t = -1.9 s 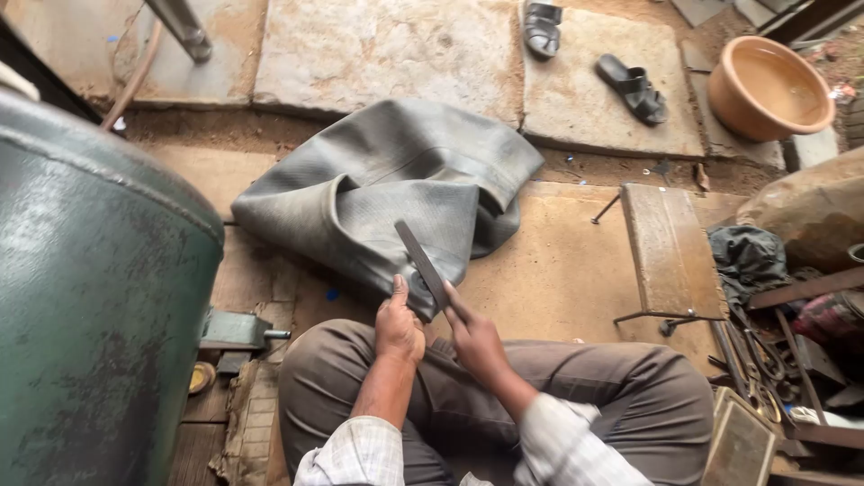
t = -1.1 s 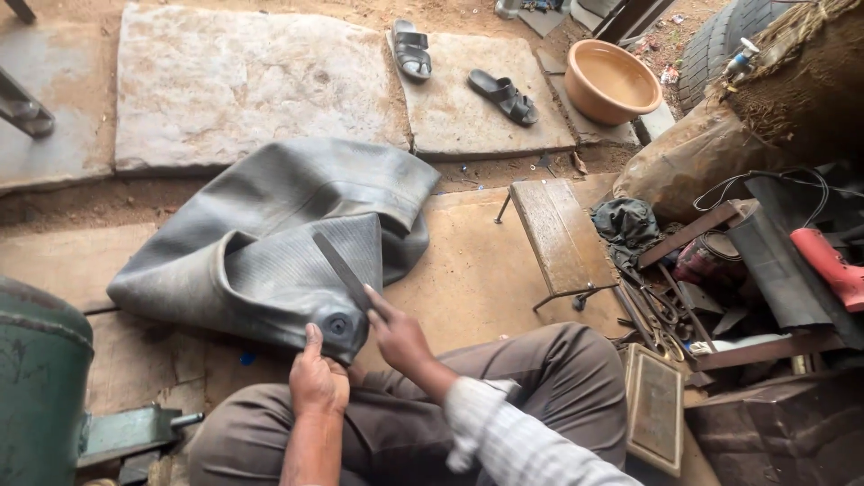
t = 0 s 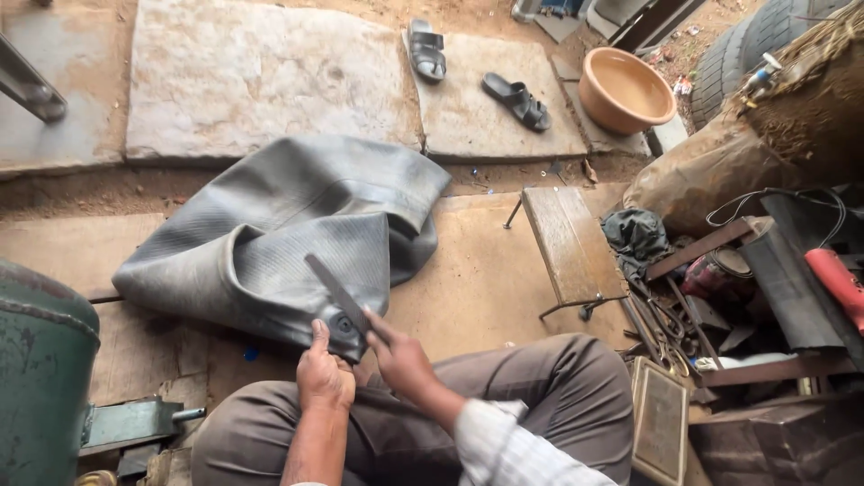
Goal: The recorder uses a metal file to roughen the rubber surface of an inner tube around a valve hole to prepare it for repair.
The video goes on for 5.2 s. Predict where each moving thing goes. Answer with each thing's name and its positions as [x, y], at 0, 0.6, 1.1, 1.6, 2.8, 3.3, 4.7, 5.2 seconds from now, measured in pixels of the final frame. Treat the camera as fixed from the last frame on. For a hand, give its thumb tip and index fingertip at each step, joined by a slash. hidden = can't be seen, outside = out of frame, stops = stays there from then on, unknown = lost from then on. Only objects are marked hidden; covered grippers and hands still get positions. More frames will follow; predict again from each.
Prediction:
flat metal file: [337, 293] [342, 290] [350, 324] [349, 352] [361, 343] [353, 297] [353, 336] [365, 325]
gray rubber inner tube: [294, 239] [299, 229] [293, 228] [281, 239] [294, 224] [295, 228] [300, 227] [300, 220]
right hand: [370, 335]/[366, 304] [378, 339]/[373, 307] [386, 372]/[380, 338] [388, 389]/[381, 358] [399, 383]/[392, 350] [388, 342]/[382, 312] [393, 382]/[387, 348] [401, 369]/[395, 343]

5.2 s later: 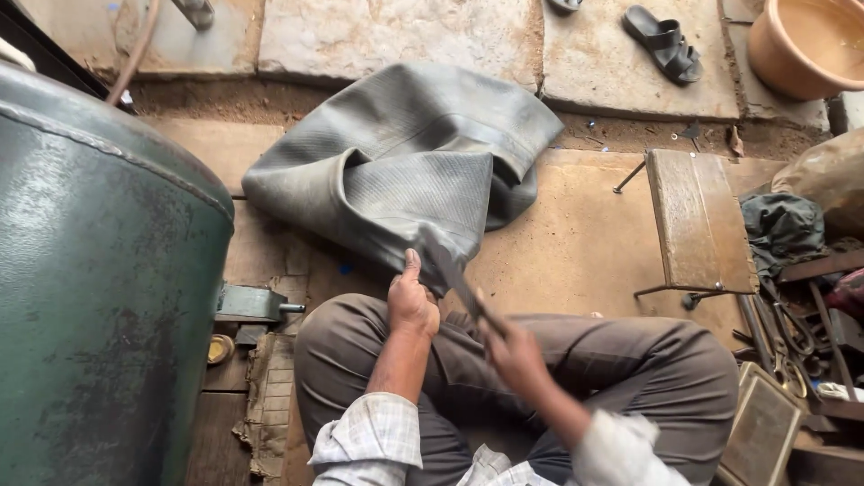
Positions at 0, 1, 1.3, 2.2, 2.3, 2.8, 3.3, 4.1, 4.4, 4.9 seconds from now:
flat metal file: [452, 275] [433, 208] [458, 290] [431, 214] [437, 219] [429, 230] [437, 267] [433, 225] [449, 295] [443, 236]
right hand: [481, 323]/[478, 298] [452, 253]/[453, 227] [482, 329]/[481, 300] [453, 258]/[454, 230] [459, 264]/[460, 239] [454, 274]/[453, 245] [469, 314]/[465, 282] [456, 271]/[457, 241] [480, 342]/[477, 309] [469, 279]/[468, 249]

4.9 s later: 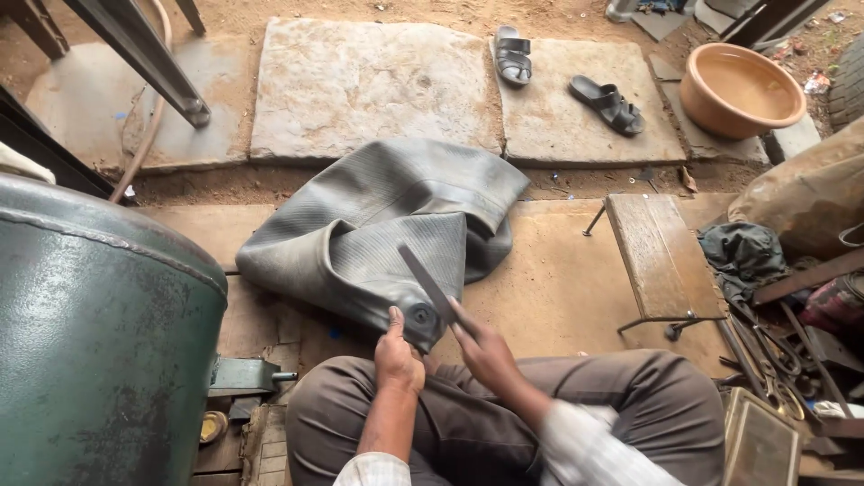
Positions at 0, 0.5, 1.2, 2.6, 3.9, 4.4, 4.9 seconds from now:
flat metal file: [428, 285] [413, 264] [420, 280] [431, 314] [435, 319] [432, 269] [410, 270]
right hand: [456, 325]/[452, 296] [437, 311]/[435, 285] [444, 323]/[444, 295] [460, 354]/[457, 326] [467, 365]/[463, 344] [454, 313]/[452, 285] [433, 309]/[431, 283]

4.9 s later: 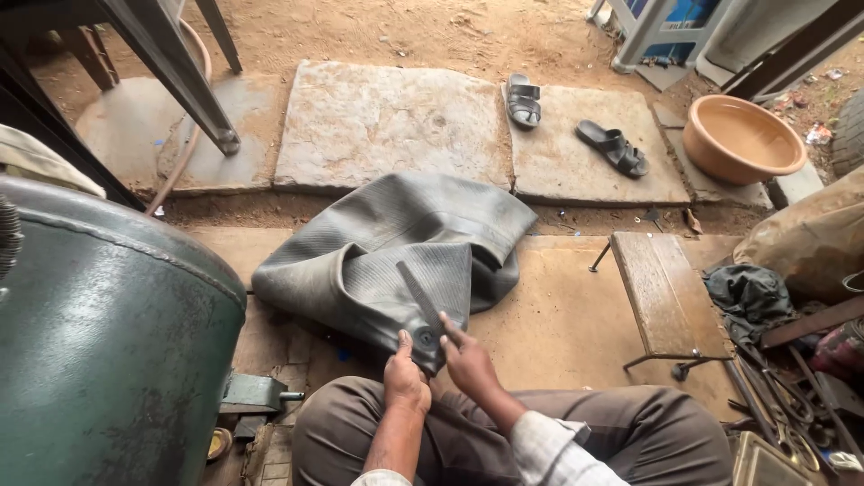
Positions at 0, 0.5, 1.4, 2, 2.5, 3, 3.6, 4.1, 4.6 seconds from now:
flat metal file: [421, 300] [425, 324] [445, 301] [437, 310] [429, 287] [419, 310] [412, 317] [445, 349] [444, 344]
right hand: [443, 339]/[442, 313] [450, 369]/[447, 338] [469, 345]/[466, 320] [461, 355]/[460, 329] [454, 331]/[450, 307] [447, 352]/[445, 323] [443, 361]/[439, 330] [486, 393]/[476, 360] [489, 380]/[475, 348]

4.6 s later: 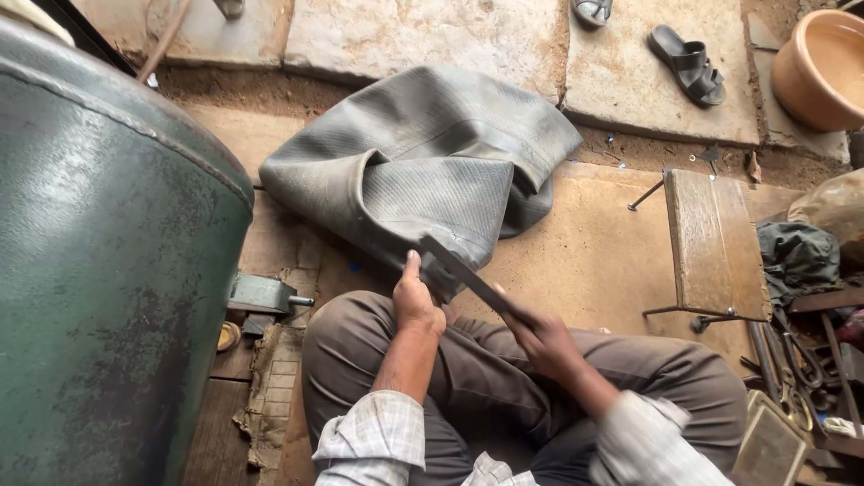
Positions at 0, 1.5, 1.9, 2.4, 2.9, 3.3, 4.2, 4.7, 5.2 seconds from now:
flat metal file: [464, 274] [434, 251] [469, 280] [443, 234] [417, 219] [460, 289] [418, 223] [428, 254] [459, 286]
right hand: [506, 316]/[497, 283] [467, 296]/[459, 266] [509, 326]/[500, 295] [479, 280]/[473, 253] [447, 263]/[445, 237] [496, 334]/[489, 301] [455, 271]/[449, 243] [465, 296]/[456, 265] [497, 336]/[490, 304]

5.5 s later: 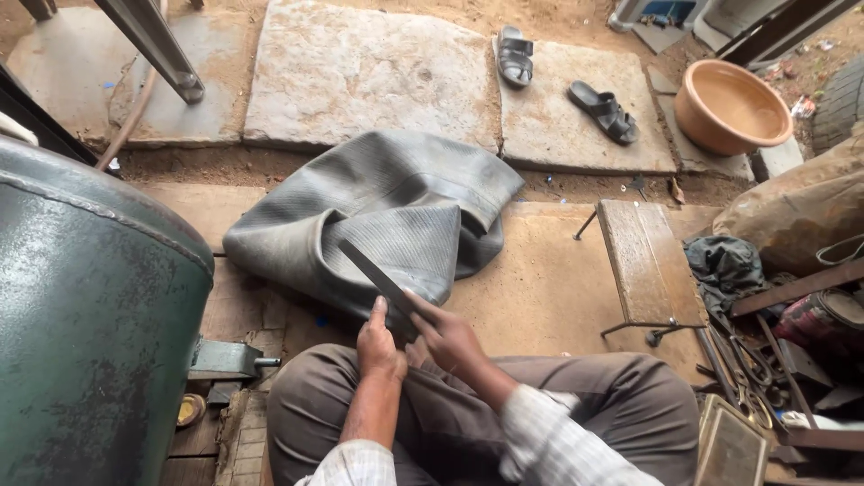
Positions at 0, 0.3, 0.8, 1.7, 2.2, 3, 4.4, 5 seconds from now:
flat metal file: [377, 277] [432, 328] [417, 312] [619, 302] [609, 459] [532, 472] [434, 324] [428, 324]
right hand: [419, 321]/[412, 291] [471, 371]/[462, 340] [457, 344]/[449, 316] [566, 346]/[569, 339] [633, 455]/[587, 416] [514, 480]/[510, 454] [480, 363]/[469, 333] [475, 363]/[463, 332]

